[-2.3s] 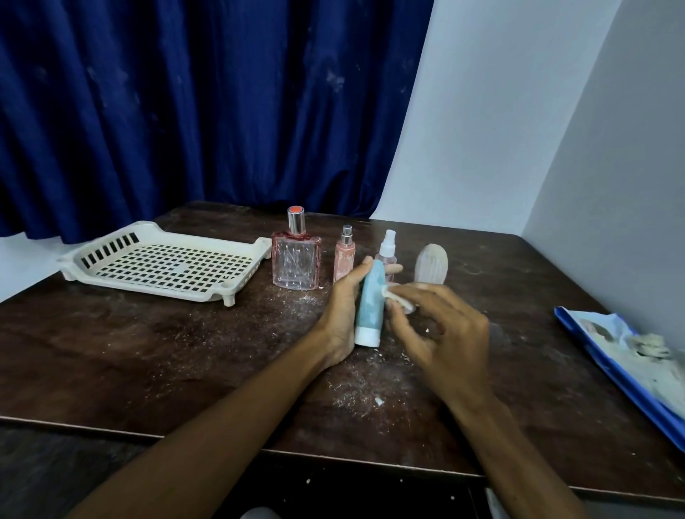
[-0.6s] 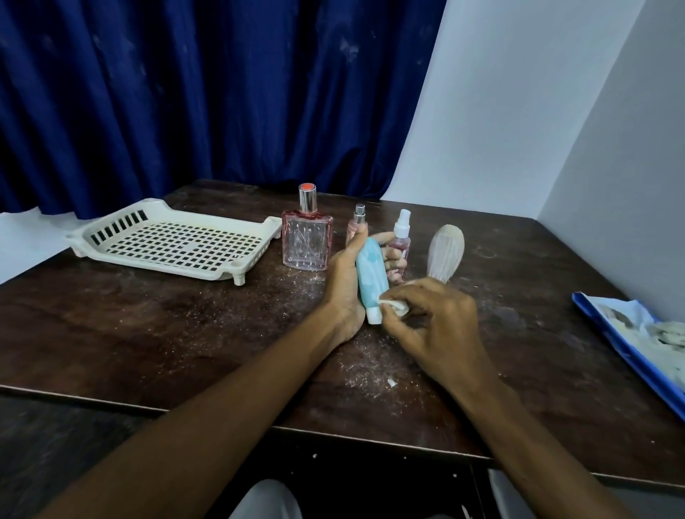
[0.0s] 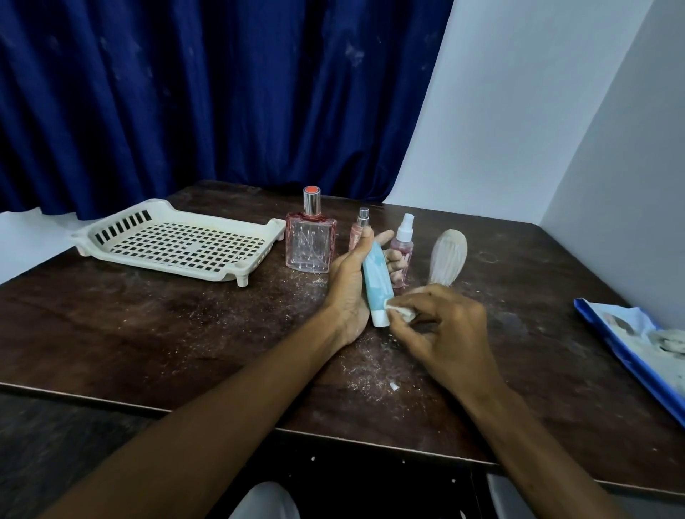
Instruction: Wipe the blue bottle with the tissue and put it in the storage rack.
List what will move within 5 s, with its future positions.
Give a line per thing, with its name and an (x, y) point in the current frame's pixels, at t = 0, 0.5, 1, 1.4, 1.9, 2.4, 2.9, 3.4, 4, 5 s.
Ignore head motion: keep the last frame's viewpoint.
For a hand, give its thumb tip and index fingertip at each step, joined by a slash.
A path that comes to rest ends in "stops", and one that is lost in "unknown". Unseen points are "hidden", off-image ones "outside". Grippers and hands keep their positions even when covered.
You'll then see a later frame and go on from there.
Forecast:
crumpled white tissue: (401, 311) (401, 306) (396, 312) (391, 311) (396, 297) (419, 302) (412, 305) (406, 308) (409, 301) (405, 301)
left hand: (375, 228)/(398, 237) (377, 229)/(398, 236) (382, 232)/(397, 237) (383, 233)/(397, 236) (386, 235)/(398, 238) (355, 234)/(397, 245) (366, 239)/(411, 253) (365, 236)/(414, 254) (370, 238)/(415, 252) (376, 231)/(403, 242)
right hand: (391, 312)/(392, 298) (390, 307)/(391, 294) (389, 315)/(388, 299) (386, 315)/(384, 298) (394, 303)/(393, 287) (412, 304)/(410, 294) (404, 304)/(401, 297) (396, 310)/(395, 296) (400, 300)/(399, 289) (396, 299)/(397, 288)

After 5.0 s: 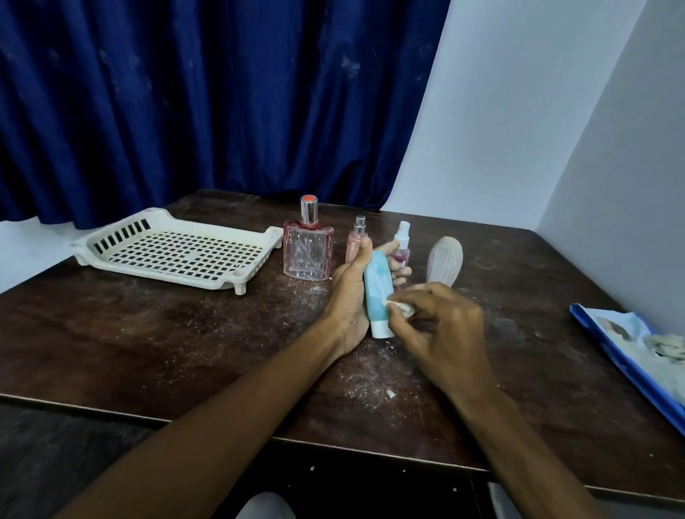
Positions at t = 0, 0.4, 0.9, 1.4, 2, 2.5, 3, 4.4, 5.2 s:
left hand: (372, 239)/(400, 249) (375, 241)/(401, 249) (381, 241)/(404, 248) (382, 243)/(406, 247) (379, 240)/(403, 248) (356, 240)/(401, 255) (363, 243)/(407, 256) (373, 243)/(406, 252) (380, 241)/(409, 250)

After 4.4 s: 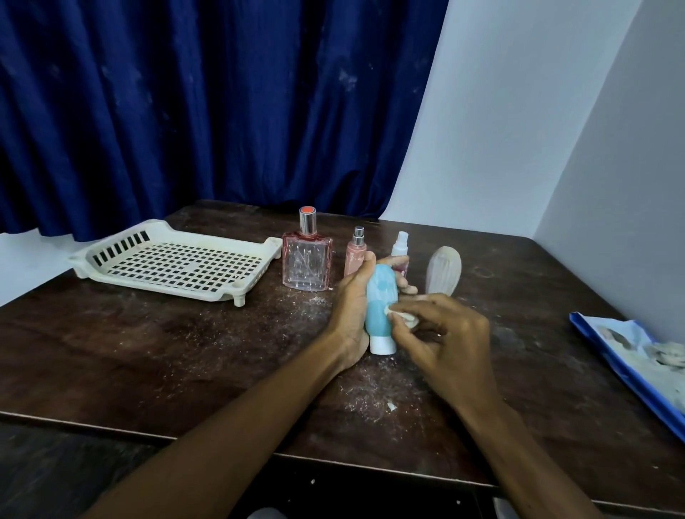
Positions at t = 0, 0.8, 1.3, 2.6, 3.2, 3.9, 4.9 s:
crumpled white tissue: (405, 318) (409, 314) (414, 309) (406, 317) (400, 319) (387, 303) (396, 304)
left hand: (372, 253)/(406, 262) (379, 251)/(408, 260) (364, 253)/(403, 265) (376, 252)/(409, 262) (367, 245)/(396, 250) (366, 249)/(393, 249) (376, 250)/(400, 248)
right hand: (397, 316)/(396, 305) (398, 311)/(398, 300) (407, 310)/(409, 296) (399, 315)/(398, 308) (394, 322)/(391, 310) (382, 305)/(383, 289) (387, 301)/(390, 293)

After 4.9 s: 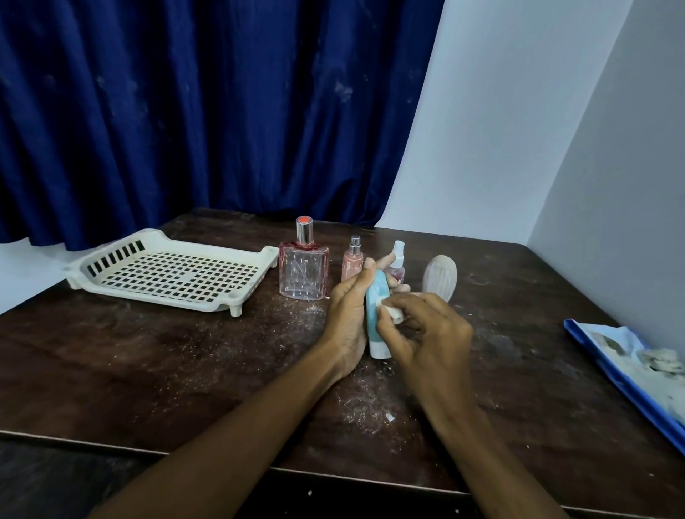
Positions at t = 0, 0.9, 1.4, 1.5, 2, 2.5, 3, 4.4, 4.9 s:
light blue bottle with white cap: (375, 314) (378, 318) (376, 319) (381, 319) (379, 319) (377, 318) (382, 321) (387, 321) (389, 321)
crumpled white tissue: (393, 314) (398, 314) (396, 317) (403, 315) (400, 313) (410, 324) (413, 312) stops
left hand: (373, 261)/(396, 258) (372, 263)/(401, 270) (371, 261)/(401, 268) (372, 263)/(401, 268) (372, 262)/(401, 266) (360, 258)/(402, 271) (372, 263)/(408, 274) (378, 263)/(413, 271) (387, 272)/(412, 270)
right hand: (384, 311)/(387, 303) (396, 316)/(395, 302) (392, 317)/(392, 303) (399, 315)/(398, 303) (395, 312)/(394, 298) (402, 325)/(401, 312) (405, 310)/(404, 296) stops

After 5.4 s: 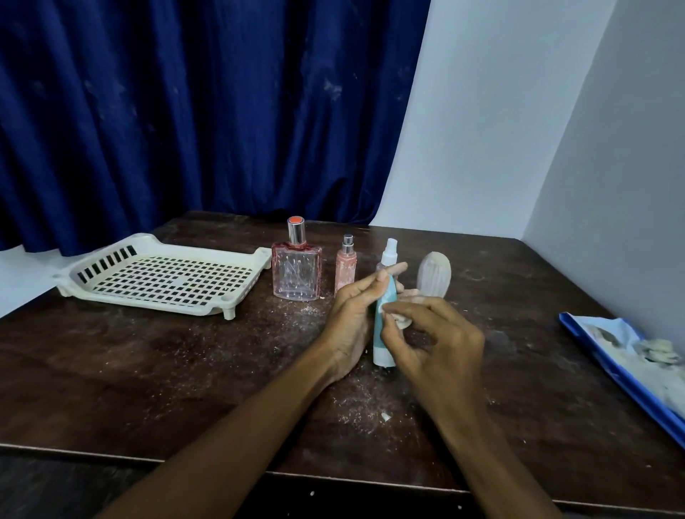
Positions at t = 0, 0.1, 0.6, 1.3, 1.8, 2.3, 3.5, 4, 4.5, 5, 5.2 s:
light blue bottle with white cap: (382, 321) (383, 321) (384, 321) (384, 320) (381, 318) (382, 321) (388, 322) (392, 324) (391, 322) (396, 323) (397, 324)
crumpled white tissue: (398, 319) (403, 319) (406, 311) (406, 314) (405, 315) (399, 307) (411, 309) (421, 296) (423, 302) (422, 291) (427, 294)
left hand: (386, 275)/(406, 268) (389, 276)/(408, 268) (388, 277)/(407, 268) (385, 272)/(407, 266) (377, 267)/(404, 267) (387, 273)/(411, 267) (393, 277)/(413, 268) (399, 280)/(414, 270) (388, 271)/(410, 270) (393, 274)/(414, 282) (390, 276)/(414, 275)
right hand: (393, 316)/(393, 305) (396, 316)/(396, 306) (397, 308)/(398, 297) (397, 313)/(396, 298) (398, 318)/(398, 302) (394, 309)/(397, 292) (402, 308)/(403, 293) (415, 293)/(416, 281) (417, 300)/(418, 286) (426, 291)/(423, 278) (426, 293)/(425, 279)

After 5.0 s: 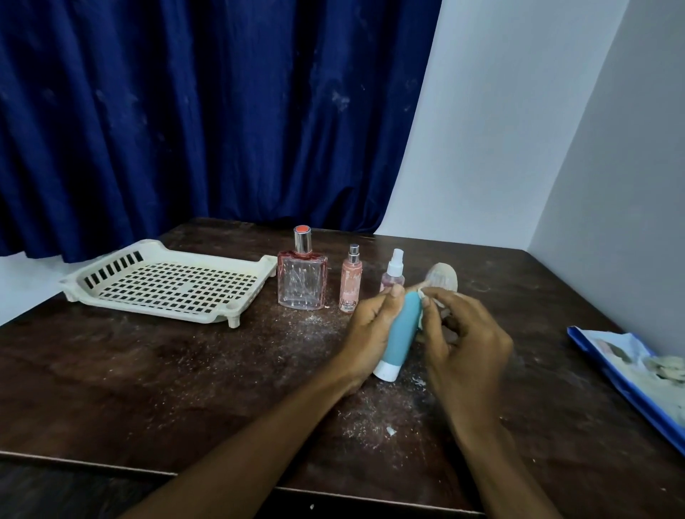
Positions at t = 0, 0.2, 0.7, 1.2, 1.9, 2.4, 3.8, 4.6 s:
light blue bottle with white cap: (401, 335) (403, 335) (388, 336) (360, 317) (376, 322) (373, 321) (116, 245) (123, 246)
crumpled white tissue: (428, 303) (434, 306) (410, 331) (394, 362) (418, 334) (419, 336) (360, 330) (360, 333)
left hand: (399, 285)/(420, 294) (396, 287)/(420, 286) (373, 279)/(407, 291) (331, 267)/(366, 276) (361, 264)/(395, 280) (393, 316)/(386, 293) (128, 241)/(96, 239) (142, 252)/(99, 238)
right hand: (432, 303)/(430, 290) (433, 304)/(431, 291) (401, 330)/(399, 316) (382, 359)/(375, 347) (412, 336)/(408, 321) (410, 336)/(407, 325) (354, 334)/(350, 319) (355, 337)/(350, 321)

